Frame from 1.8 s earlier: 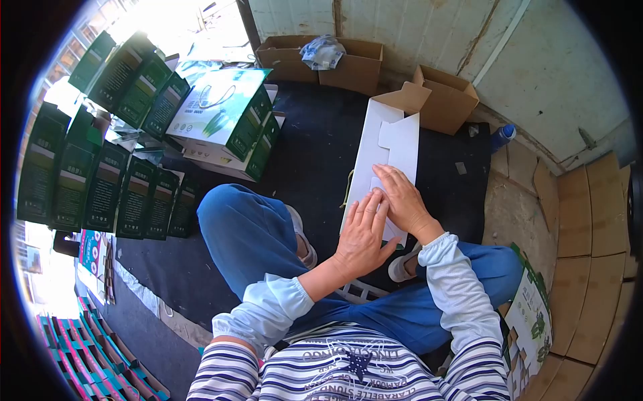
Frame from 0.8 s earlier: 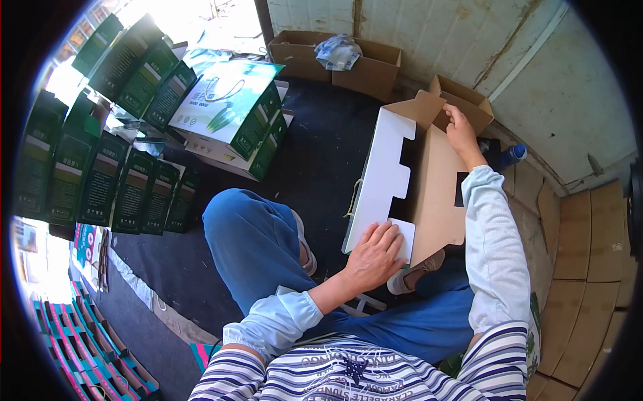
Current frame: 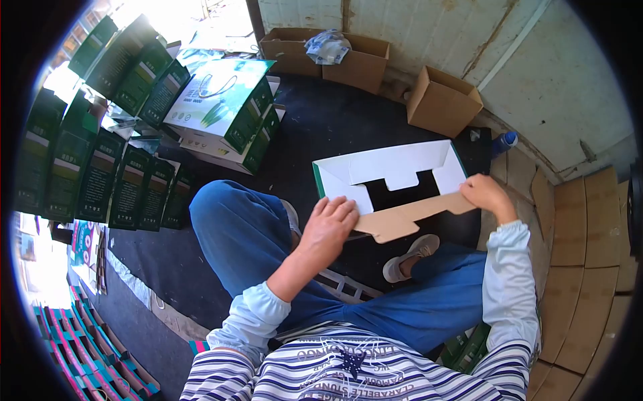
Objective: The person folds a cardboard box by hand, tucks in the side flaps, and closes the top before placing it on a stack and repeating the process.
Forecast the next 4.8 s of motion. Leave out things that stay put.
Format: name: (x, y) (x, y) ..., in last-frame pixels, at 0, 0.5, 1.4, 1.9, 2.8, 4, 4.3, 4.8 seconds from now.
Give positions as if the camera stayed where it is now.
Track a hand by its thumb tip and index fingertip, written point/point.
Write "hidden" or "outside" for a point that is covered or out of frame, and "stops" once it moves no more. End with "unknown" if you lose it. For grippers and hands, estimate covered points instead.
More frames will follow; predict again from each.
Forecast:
green and white cardboard gift box: (392, 188) (391, 192) (392, 192) (392, 190) (390, 209) (383, 191) stops
left hand: (342, 229)/(356, 210) (356, 209)/(345, 179) (368, 224)/(365, 198) (369, 226)/(364, 195) (314, 171)/(328, 187) (322, 163)/(316, 166) (333, 175)/(314, 171) (339, 194)/(323, 182)
right hand: (464, 185)/(465, 188) (450, 190)/(460, 179) (427, 219)/(431, 191) (430, 209)/(439, 188) (462, 175)/(448, 188) (451, 185)/(442, 189) (436, 200)/(438, 191) (447, 197)/(443, 186)

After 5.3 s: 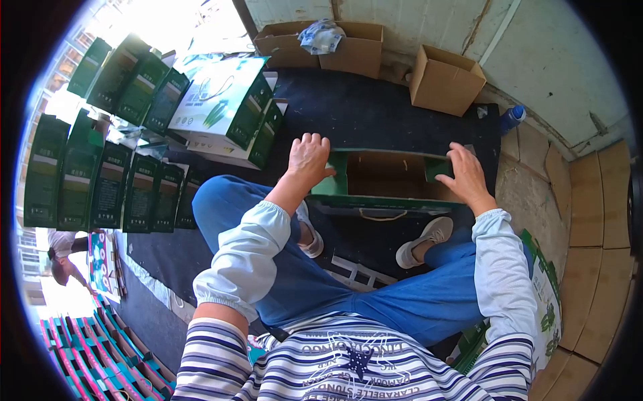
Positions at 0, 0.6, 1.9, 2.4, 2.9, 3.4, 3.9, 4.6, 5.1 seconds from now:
left hand: (331, 171)/(322, 147) (337, 182)/(326, 154) (331, 183)/(336, 150) (333, 180)/(336, 153) (332, 181)/(335, 154) (334, 174)/(334, 150) (343, 167)/(330, 147) (351, 208)/(351, 180) (348, 211)/(345, 181)
right hand: (442, 175)/(451, 150) (432, 189)/(441, 166) (429, 180)/(428, 160) (432, 178)/(435, 157) (428, 190)/(432, 196) (426, 180)/(438, 175) (417, 193)/(424, 183) (417, 187)/(423, 183) (416, 185)/(427, 183)

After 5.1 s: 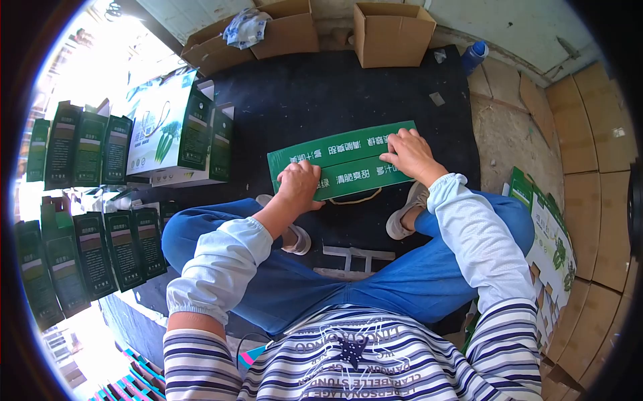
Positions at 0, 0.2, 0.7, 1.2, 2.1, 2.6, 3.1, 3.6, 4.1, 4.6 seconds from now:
green and white cardboard gift box: (346, 161) (346, 160) (347, 158) (241, 102) (147, 124) stops
left hand: (318, 205)/(306, 176) (318, 204)/(306, 174) (298, 204)/(289, 186) (174, 79)/(150, 79) (157, 145)/(141, 127) (158, 134)/(137, 122) unknown
right hand: (383, 158)/(394, 152) (388, 146)/(397, 144) (409, 182)/(409, 166) (314, 89)/(318, 101) (281, 161)/(283, 155) (479, 196)/(485, 175) (582, 272)/(606, 249) unknown

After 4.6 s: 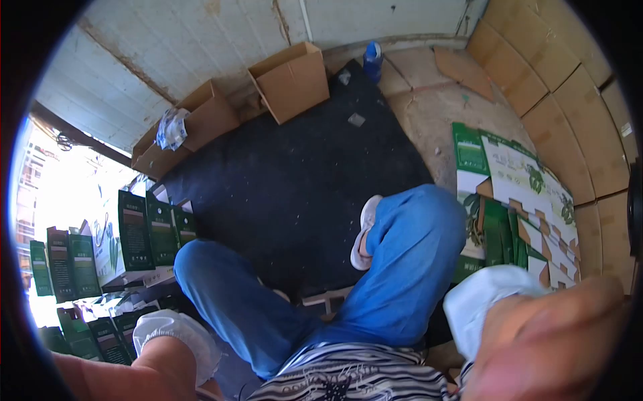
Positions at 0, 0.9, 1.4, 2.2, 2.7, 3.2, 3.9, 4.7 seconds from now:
green and white cardboard gift box: (514, 175) (514, 175) (514, 175) (514, 175) (514, 175) (513, 175) (520, 192) outside

